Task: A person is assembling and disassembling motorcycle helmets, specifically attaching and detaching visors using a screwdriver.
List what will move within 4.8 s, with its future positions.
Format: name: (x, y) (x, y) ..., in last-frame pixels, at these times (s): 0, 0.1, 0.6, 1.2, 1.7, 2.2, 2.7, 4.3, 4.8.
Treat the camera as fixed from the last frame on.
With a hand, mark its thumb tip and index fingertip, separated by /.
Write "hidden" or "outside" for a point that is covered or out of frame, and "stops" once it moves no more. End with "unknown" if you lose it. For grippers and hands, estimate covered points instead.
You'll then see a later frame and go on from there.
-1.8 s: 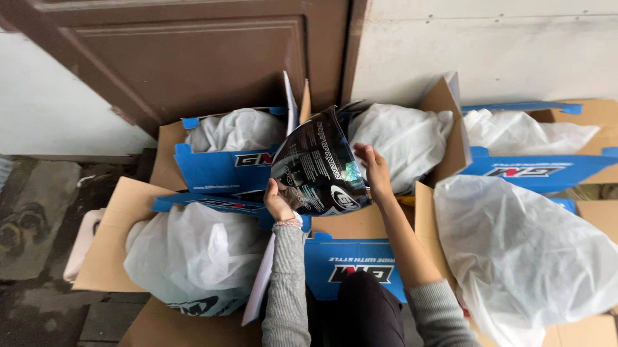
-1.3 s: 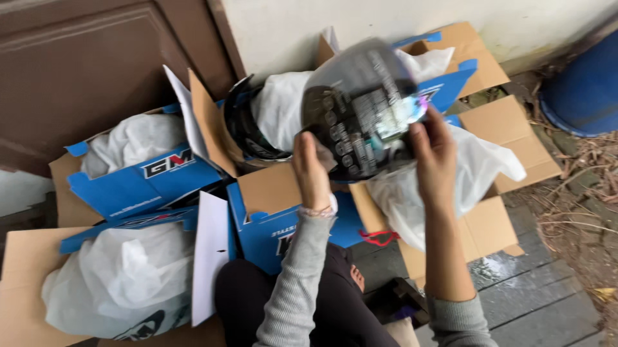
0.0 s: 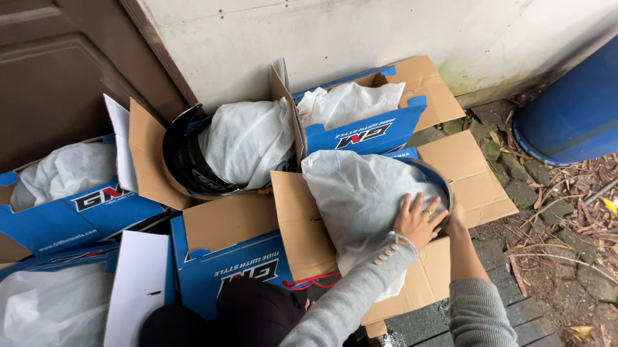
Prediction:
tinted visor with printed film: (436, 183) (442, 193) (442, 192) (378, 316) stops
white helmet bag with red drawstring: (53, 308) (53, 308) (53, 308) (53, 308) (18, 328) (87, 303) (89, 298) (112, 300) (142, 297)
left hand: (445, 236)/(459, 208) (443, 240)/(450, 216) (450, 236)/(466, 214) (127, 291)/(124, 274) (186, 333)/(193, 321) outside outside outside (11, 308)/(24, 318)
right hand: (446, 202)/(444, 202) (441, 195)/(436, 196) (459, 178)/(446, 183) (375, 199)/(378, 191) outside/(37, 304) (87, 304)/(135, 281) (114, 280)/(140, 292) (139, 278)/(130, 285) outside

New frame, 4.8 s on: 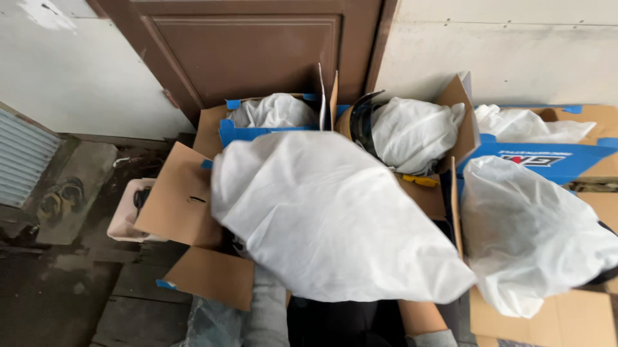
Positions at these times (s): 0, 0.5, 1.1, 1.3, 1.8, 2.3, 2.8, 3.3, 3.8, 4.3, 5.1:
white helmet bag with red drawstring: (333, 217) (415, 223) (402, 216) (402, 215) (400, 223) (382, 222) (391, 219) (391, 221) (382, 218) (378, 218) (395, 221)
left hand: (260, 186)/(258, 197) (356, 218)/(349, 190) (383, 225)/(373, 201) (372, 225)/(354, 203) (364, 212)/(365, 193) (407, 231)/(402, 210) (411, 237)/(394, 207) (402, 228)/(405, 218) (407, 245)/(401, 232) (374, 242)/(376, 233) (367, 245)/(367, 241)
right hand: (447, 278)/(420, 261) (503, 240)/(484, 225) (395, 230)/(409, 215) (369, 240)/(388, 223) (348, 254)/(364, 240) (406, 233)/(407, 228) (419, 198)/(419, 195) (479, 124)/(482, 123) (400, 233)/(400, 228) (437, 221)/(437, 216) (405, 256)/(401, 230)

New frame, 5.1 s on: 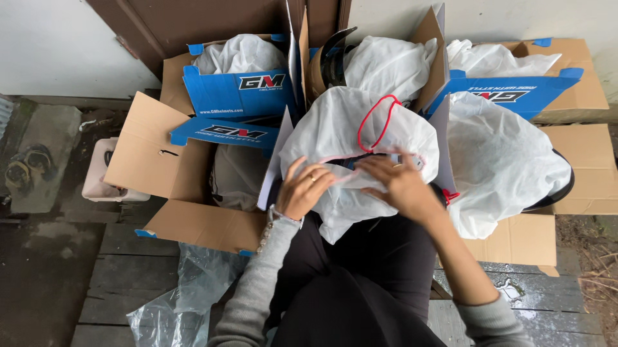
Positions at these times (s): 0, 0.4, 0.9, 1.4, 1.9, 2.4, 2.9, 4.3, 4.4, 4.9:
white helmet bag with red drawstring: (357, 159) (359, 167) (356, 163) (347, 158) (356, 172) (360, 174) (359, 177) (351, 216) (350, 218) (354, 210)
black helmet with blue lining: (351, 163) (351, 163) (351, 163) (351, 163) (351, 163) (351, 163) (351, 163) (351, 163) (351, 163) (360, 140)
left hand: (332, 185)/(333, 182) (288, 178)/(287, 175) (328, 208)/(333, 203) (296, 174)/(292, 162) (329, 111)/(322, 83) (335, 92)/(327, 107) (325, 161)/(326, 146) (310, 199)/(312, 197) (308, 183)/(309, 175) (311, 173)/(308, 152)
right hand: (369, 194)/(364, 169) (384, 216)/(378, 207) (358, 229)/(354, 209) (400, 181)/(405, 170) (376, 112)/(377, 92) (369, 101)/(368, 103) (396, 139)/(394, 129) (382, 220)/(384, 211) (392, 209)/(396, 199) (417, 162)/(412, 154)

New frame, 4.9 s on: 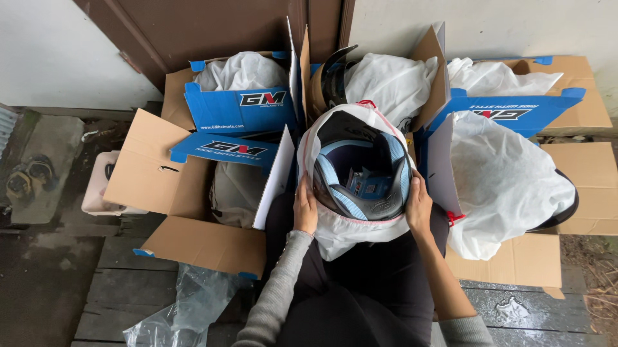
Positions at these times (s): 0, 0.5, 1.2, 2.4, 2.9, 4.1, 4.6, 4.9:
white helmet bag with red drawstring: (355, 229) (357, 234) (359, 221) (360, 220) (354, 243) (353, 241) stops
left hand: (312, 191)/(308, 171) (319, 127)/(318, 114) (320, 129)/(319, 128) (334, 236)/(324, 203) (323, 235)/(326, 231) (312, 151)/(306, 139) (311, 135)/(310, 134) (318, 131)/(313, 140)
right hand: (419, 182)/(414, 173) (376, 139)/(386, 110) (383, 136)/(384, 140) (390, 234)/(400, 188) (394, 238)/(393, 233) (394, 144)/(394, 134) (382, 143)/(382, 136) (388, 145)/(383, 135)

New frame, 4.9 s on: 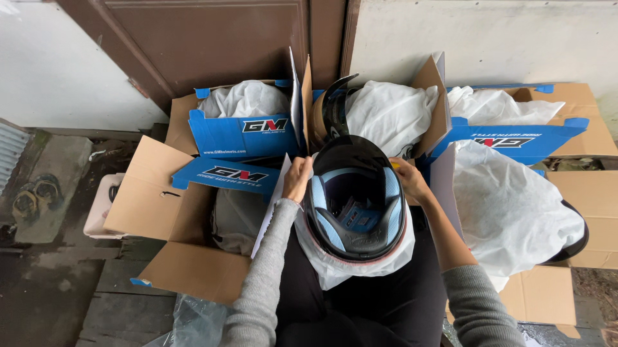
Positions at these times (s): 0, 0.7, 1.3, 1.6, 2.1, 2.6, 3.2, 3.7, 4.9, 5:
white helmet bag with red drawstring: (353, 268) (356, 270) (355, 268) (354, 269) (354, 270) (352, 273) (340, 274) (344, 272) (366, 275) (366, 275)
black helmet with blue lining: (355, 199) (355, 199) (355, 199) (355, 199) (357, 200) (359, 206) (358, 207) (353, 214) (354, 219) (351, 219)
left hand: (316, 160)/(311, 168) (335, 175)/(319, 171) (304, 187)/(304, 196) (297, 183)/(300, 173) (308, 180)/(310, 176) (306, 237)/(312, 239) (295, 224)/(307, 217) (307, 198)/(309, 198) (362, 223)/(338, 198) (364, 223)/(340, 197)
right hand: (387, 173)/(382, 162) (391, 175)/(386, 167) (391, 184)/(390, 177) (401, 170)/(396, 170) (399, 184)/(392, 182) (412, 227)/(403, 226) (315, 228)/(336, 204) (391, 220)/(397, 197) (407, 274)/(385, 272) (412, 229)/(400, 219)

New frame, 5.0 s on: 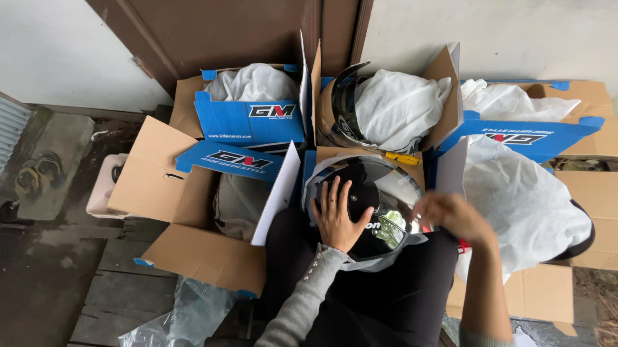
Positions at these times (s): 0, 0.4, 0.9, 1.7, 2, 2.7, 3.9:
yellow screwdriver: (402, 158) (400, 155) (399, 160) (379, 184) (365, 195) (355, 201) (354, 204)
right hand: (422, 221)/(411, 211) (403, 170)/(412, 155) (400, 170)/(406, 153) (395, 179)/(399, 152) (377, 188)/(377, 163) (355, 176)/(375, 175) (356, 199)/(358, 186)

